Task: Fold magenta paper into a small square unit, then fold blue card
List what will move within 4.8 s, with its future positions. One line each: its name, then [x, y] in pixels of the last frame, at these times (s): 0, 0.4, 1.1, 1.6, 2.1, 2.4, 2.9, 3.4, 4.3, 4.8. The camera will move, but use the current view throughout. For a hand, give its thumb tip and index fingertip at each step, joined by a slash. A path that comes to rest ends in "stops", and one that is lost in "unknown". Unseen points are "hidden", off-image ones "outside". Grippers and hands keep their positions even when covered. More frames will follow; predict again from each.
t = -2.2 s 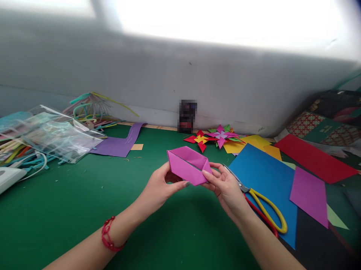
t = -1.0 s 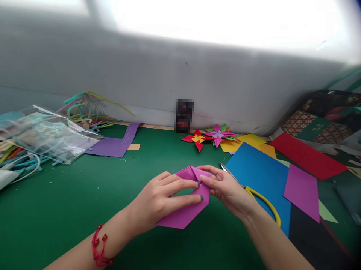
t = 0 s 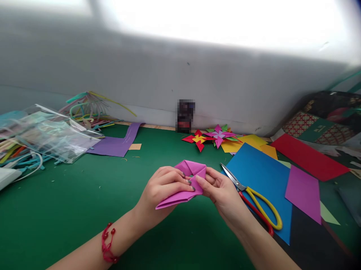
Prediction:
folded magenta paper: [185, 184] [186, 180] [183, 195] [185, 179] [181, 176] [185, 176] [183, 177] [180, 185] [184, 187] [188, 195]
left hand: [188, 196]/[194, 191] [187, 189]/[192, 187] [191, 193]/[196, 194] [192, 188]/[194, 184] [191, 182]/[188, 166] [189, 183]/[192, 178] [189, 182]/[182, 170] [184, 174]/[184, 166] [185, 177]/[186, 169] [190, 184]/[189, 188]
right hand: [199, 176]/[192, 167] [199, 177]/[192, 169] [197, 179]/[189, 171] [197, 177]/[187, 169] [192, 192]/[186, 167] [199, 183]/[191, 165] [196, 184]/[189, 171] [197, 182]/[191, 181] [194, 186]/[193, 189] [196, 187]/[198, 195]

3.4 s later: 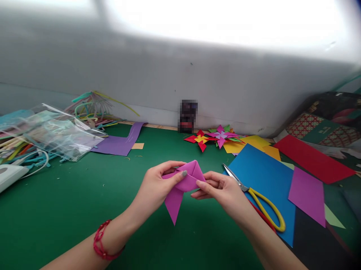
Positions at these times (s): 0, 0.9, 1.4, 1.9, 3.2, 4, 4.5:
folded magenta paper: [183, 184] [187, 187] [191, 195] [193, 190] [197, 206] [198, 214] [190, 206]
left hand: [188, 173]/[187, 166] [188, 176]/[189, 169] [193, 183]/[192, 188] [194, 179]/[195, 187] [188, 176]/[184, 189] [193, 198]/[196, 204] [194, 185]/[188, 197]
right hand: [200, 182]/[194, 181] [197, 186]/[196, 188] [199, 187]/[201, 195] [201, 182]/[202, 190] [215, 201]/[202, 192] [206, 231]/[206, 217] [201, 195]/[207, 204]

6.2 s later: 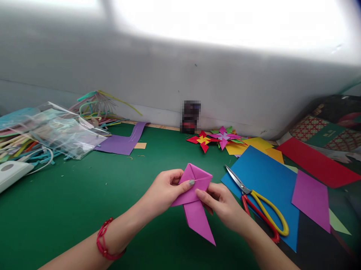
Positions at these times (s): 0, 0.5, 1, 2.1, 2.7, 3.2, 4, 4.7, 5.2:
folded magenta paper: [193, 195] [194, 198] [195, 199] [197, 175] [206, 177] [201, 180] [197, 179] [191, 179] [189, 182]
left hand: [196, 181]/[195, 186] [198, 185]/[195, 190] [201, 187]/[198, 192] [183, 187]/[196, 175] [190, 199]/[203, 194] [190, 196]/[202, 194] [192, 186]/[194, 183] [190, 177]/[191, 175] [186, 178]/[184, 178]
right hand: [197, 193]/[203, 208] [205, 182]/[209, 205] [205, 182]/[211, 196] [208, 174]/[199, 164] [211, 171]/[204, 165] [204, 177]/[199, 173] [205, 177]/[199, 170] [200, 181]/[194, 170] [191, 193]/[190, 176]

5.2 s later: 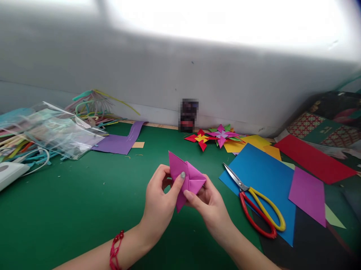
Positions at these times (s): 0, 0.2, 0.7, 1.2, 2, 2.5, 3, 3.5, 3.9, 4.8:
folded magenta paper: [187, 180] [188, 181] [185, 183] [185, 184] [183, 186] [184, 193] [182, 192] [181, 199] [181, 201] [183, 188]
left hand: [183, 176]/[182, 176] [184, 175]/[177, 169] [182, 170]/[182, 174] [182, 170]/[181, 176] [188, 178]/[187, 187] [185, 183]/[189, 195] [187, 182]/[188, 187] [188, 190]/[188, 195] [188, 193]/[188, 200] [187, 175]/[185, 190]
right hand: [188, 190]/[187, 174] [189, 190]/[189, 181] [188, 188]/[188, 178] [187, 188]/[183, 185] [188, 190]/[186, 200] [188, 202]/[186, 212] [194, 186]/[197, 202] [198, 186]/[203, 206] [198, 188]/[202, 207] [189, 191]/[187, 200]

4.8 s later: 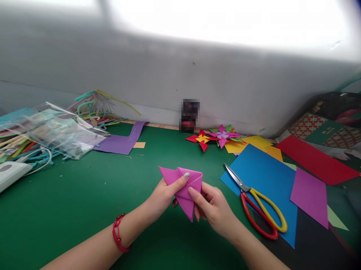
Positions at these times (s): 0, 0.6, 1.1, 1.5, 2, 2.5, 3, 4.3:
folded magenta paper: [184, 188] [184, 188] [186, 190] [190, 185] [188, 180] [186, 178] [184, 184] [183, 186]
left hand: [188, 175]/[186, 190] [190, 175]/[191, 190] [190, 179]/[190, 195] [192, 180]/[189, 207] [192, 180]/[190, 198] [192, 178]/[190, 195] [190, 175]/[186, 183] [186, 173]/[186, 191]
right hand: [191, 191]/[188, 200] [189, 189]/[186, 200] [192, 191]/[188, 200] [197, 186]/[191, 197] [200, 183]/[198, 205] [189, 192]/[187, 202] [190, 193]/[187, 201] [189, 197]/[184, 204]

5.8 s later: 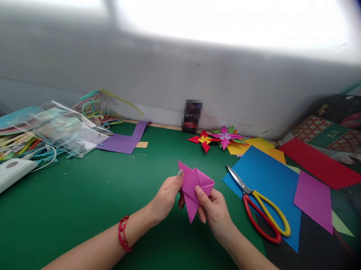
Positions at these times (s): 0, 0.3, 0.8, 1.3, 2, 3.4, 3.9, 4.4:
folded magenta paper: [194, 188] [196, 187] [193, 180] [198, 180] [198, 176] stops
left hand: [182, 172]/[189, 198] [196, 184]/[194, 194] [188, 185]/[184, 188] [198, 199]/[188, 190] [195, 179]/[191, 166] [191, 174]/[191, 161] [194, 178]/[193, 171] [195, 183]/[195, 159]
right hand: [196, 188]/[194, 205] [198, 186]/[197, 202] [194, 194]/[195, 169] [197, 191]/[204, 175] [200, 187]/[209, 174] [206, 175]/[201, 170] [209, 174]/[204, 171] [208, 175]/[203, 172]

